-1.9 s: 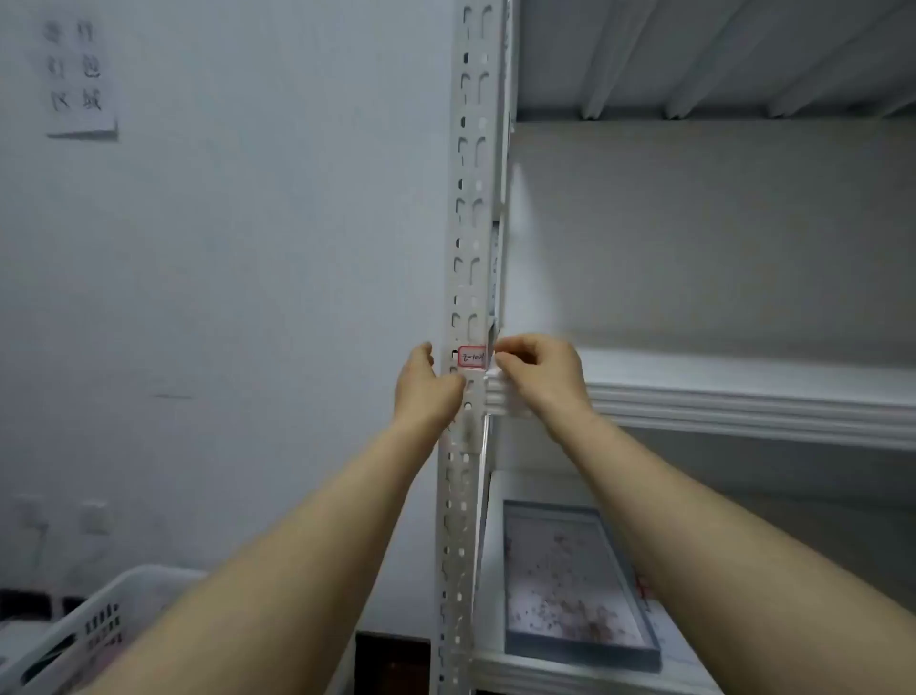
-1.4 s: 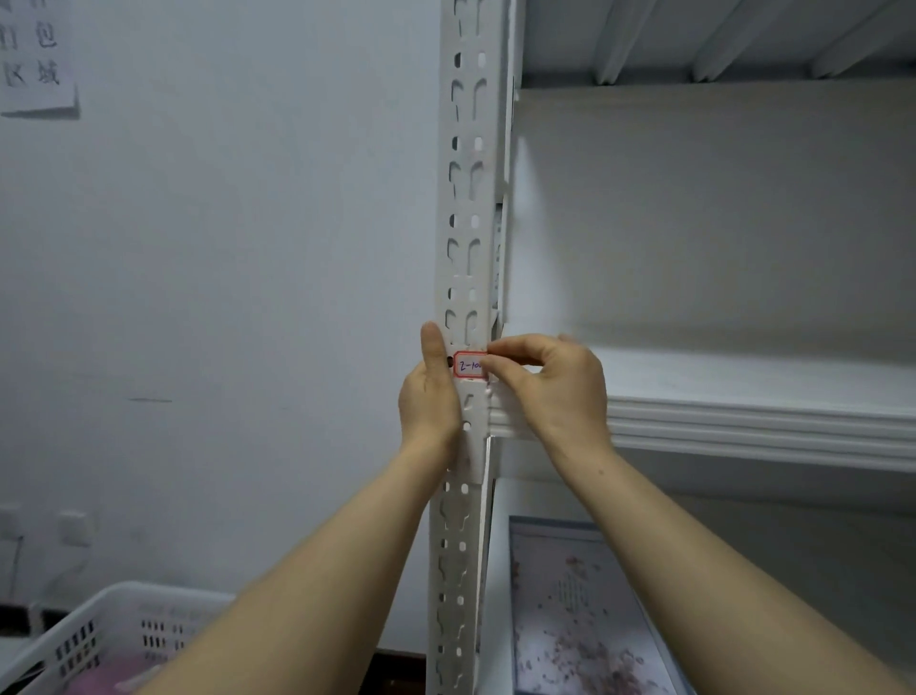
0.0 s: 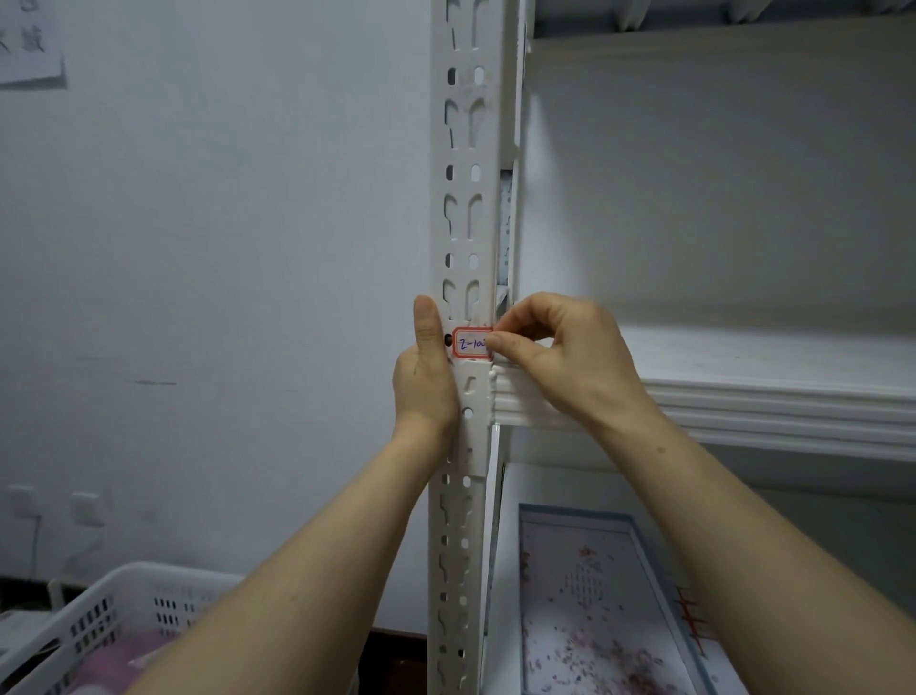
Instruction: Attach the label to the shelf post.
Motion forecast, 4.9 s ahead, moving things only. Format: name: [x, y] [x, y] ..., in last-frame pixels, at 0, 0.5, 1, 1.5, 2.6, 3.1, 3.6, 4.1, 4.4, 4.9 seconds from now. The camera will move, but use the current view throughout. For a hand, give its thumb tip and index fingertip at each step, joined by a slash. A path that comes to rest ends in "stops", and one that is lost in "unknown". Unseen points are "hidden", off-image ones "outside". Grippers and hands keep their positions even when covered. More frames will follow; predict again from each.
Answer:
right hand: [481, 333]/[491, 333] [480, 332]/[491, 338] [485, 345]/[495, 332] [494, 340]/[491, 342] [483, 346]/[491, 347] [495, 348]/[497, 349] [515, 343]/[515, 351] [499, 356]/[497, 348] [489, 351]/[495, 349] [496, 353]/[498, 358]

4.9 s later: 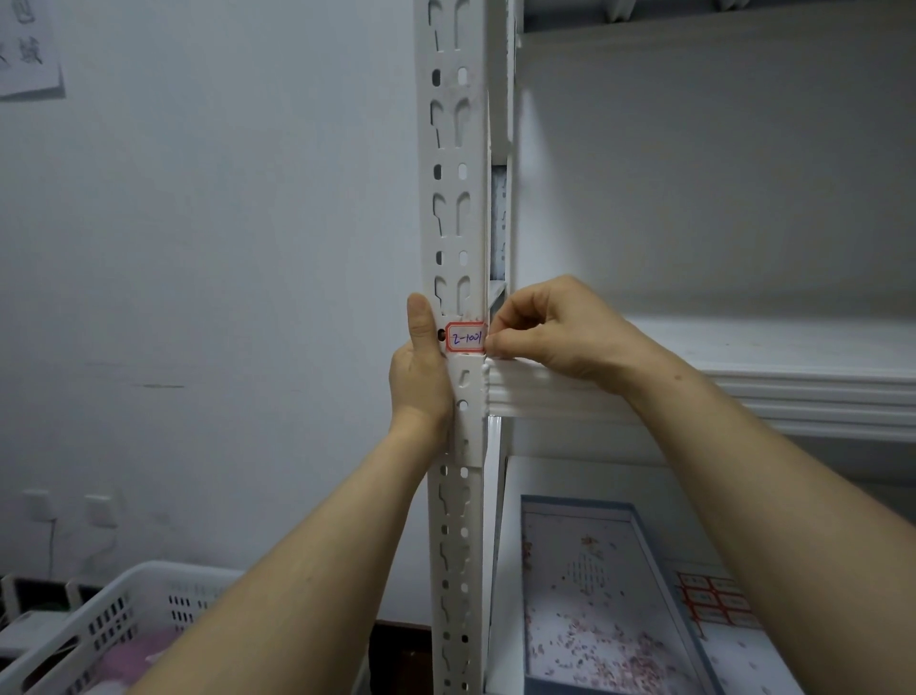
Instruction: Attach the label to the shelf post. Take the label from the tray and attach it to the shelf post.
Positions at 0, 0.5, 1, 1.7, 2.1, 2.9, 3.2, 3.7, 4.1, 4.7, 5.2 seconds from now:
small red and white label scrap: [489, 333] [488, 330] [488, 327] [529, 307] [594, 427] [645, 484] [641, 485] [638, 488] [636, 492] [639, 504] [636, 526]
left hand: [415, 295]/[468, 340] [415, 296]/[466, 338] [415, 296]/[471, 342] [419, 309]/[452, 339] [607, 451]/[587, 402] [633, 476]/[633, 466] [630, 477]/[640, 478] [633, 487]/[640, 491] [635, 504]/[640, 495] [642, 502]/[642, 516] [651, 497]/[645, 522]
right hand: [488, 346]/[490, 352] [488, 331]/[493, 333] [479, 337]/[486, 338] [521, 337]/[528, 322] [612, 472]/[595, 450] [673, 513]/[640, 479] [674, 516]/[643, 481] [644, 506]/[646, 478] [637, 508]/[640, 482] [643, 520]/[630, 481] [645, 530]/[632, 497]

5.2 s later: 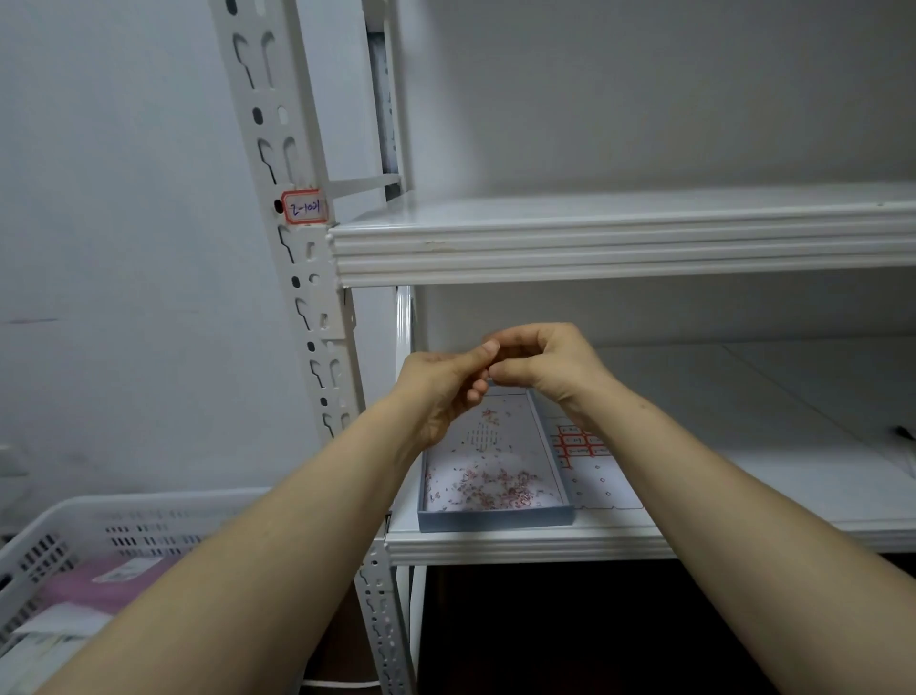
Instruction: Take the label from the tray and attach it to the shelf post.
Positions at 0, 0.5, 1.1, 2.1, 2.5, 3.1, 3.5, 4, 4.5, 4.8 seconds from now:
small red and white label scrap: [487, 374] [491, 368] [480, 377] [490, 399] hidden hidden hidden hidden hidden hidden
left hand: [499, 348]/[492, 368] [493, 351]/[496, 375] [483, 324]/[480, 375] [458, 344]/[479, 397] [456, 341]/[485, 393] [452, 357]/[461, 364] [337, 287]/[333, 291] [302, 177]/[303, 200] [264, 183]/[306, 200] [265, 183]/[305, 206]
right hand: [494, 376]/[483, 350] [493, 382]/[495, 348] [474, 372]/[474, 363] [513, 406]/[497, 404] [511, 400]/[509, 395] [471, 367]/[447, 364] [379, 289]/[368, 284] [335, 194]/[333, 193] [315, 197]/[318, 185] [323, 196]/[320, 190]

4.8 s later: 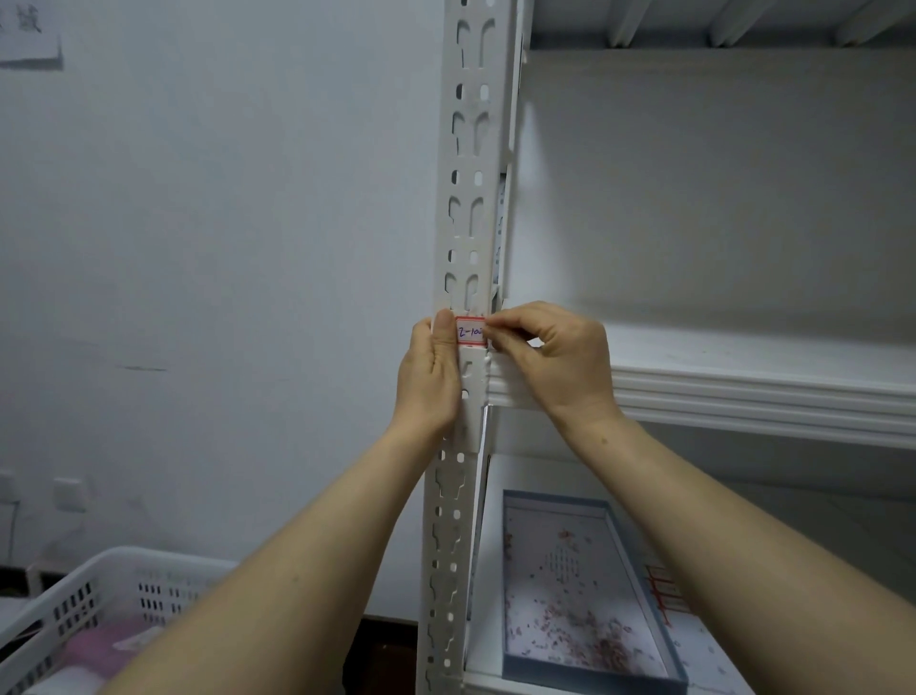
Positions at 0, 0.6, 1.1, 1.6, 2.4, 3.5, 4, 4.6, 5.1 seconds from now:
tiny red label scrap: hidden hidden hidden hidden hidden hidden hidden [519, 339] [565, 363]
left hand: [439, 306]/[461, 326] [439, 306]/[461, 325] [442, 304]/[460, 327] [442, 306]/[460, 325] [442, 306]/[460, 322] [442, 306]/[460, 322] [442, 305]/[458, 321] [480, 340]/[464, 306] [563, 368]/[557, 339]
right hand: [490, 324]/[486, 318] [488, 325]/[484, 318] [490, 331]/[488, 323] [488, 328]/[486, 325] [490, 334]/[487, 333] [485, 330]/[492, 335] [489, 337]/[504, 339] [521, 335]/[513, 341] [556, 378]/[560, 379]

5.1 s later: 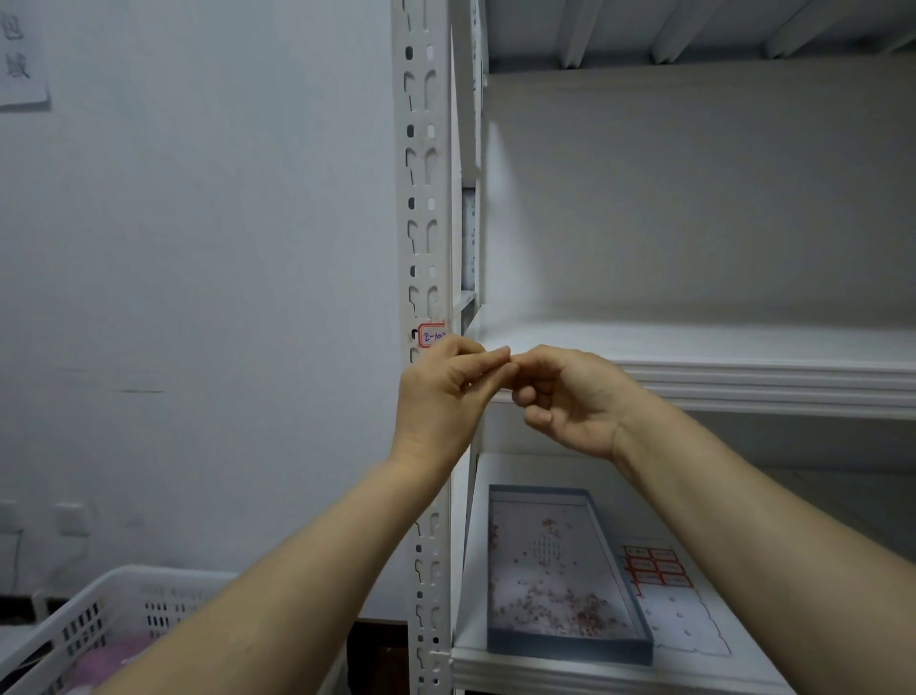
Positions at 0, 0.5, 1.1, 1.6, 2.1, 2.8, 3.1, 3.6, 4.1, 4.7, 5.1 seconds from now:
tiny red label scrap: [512, 358] [523, 347] [509, 335] [546, 479] [573, 523] [568, 532] [561, 524] hidden hidden hidden hidden
left hand: [510, 363]/[505, 338] [516, 349]/[517, 344] [430, 353]/[440, 362] [531, 485]/[522, 504] [573, 525]/[552, 545] [544, 530]/[542, 540] [560, 519]/[549, 541] [546, 508]/[545, 509] [504, 407]/[468, 342] [400, 304]/[444, 349] [396, 307]/[442, 344]
right hand: [507, 372]/[507, 373] [514, 355]/[508, 355] [502, 339]/[507, 347] [551, 482]/[549, 486] [572, 522]/[588, 522] [581, 535]/[578, 534] [561, 528]/[564, 530] [560, 518]/[562, 528] [517, 409]/[525, 456] [459, 335]/[459, 333] [449, 332]/[452, 334]

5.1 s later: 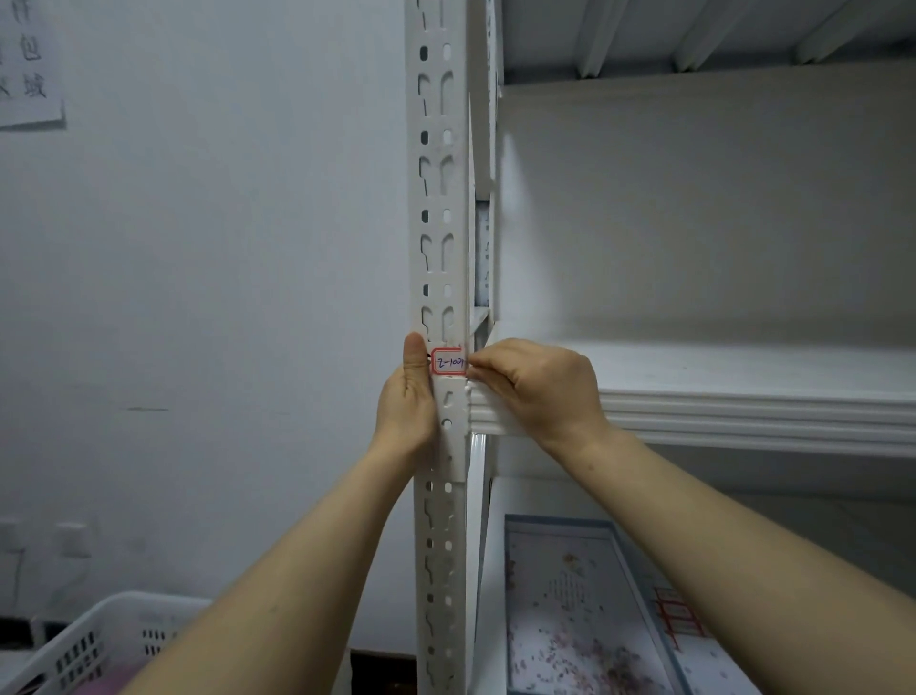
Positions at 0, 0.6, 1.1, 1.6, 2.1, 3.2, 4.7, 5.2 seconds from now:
left hand: [407, 329]/[458, 369] [408, 329]/[456, 374] [408, 329]/[458, 370] [409, 327]/[452, 381] [412, 328]/[453, 379] [412, 328]/[450, 379] [537, 482]/[559, 474] [605, 522]/[591, 501]
right hand: [466, 358]/[469, 359] [471, 351]/[477, 358] [469, 360]/[472, 359] [471, 361]/[483, 368] [474, 354]/[483, 366] [471, 349]/[477, 363] [570, 504]/[559, 503] [612, 514]/[586, 532]

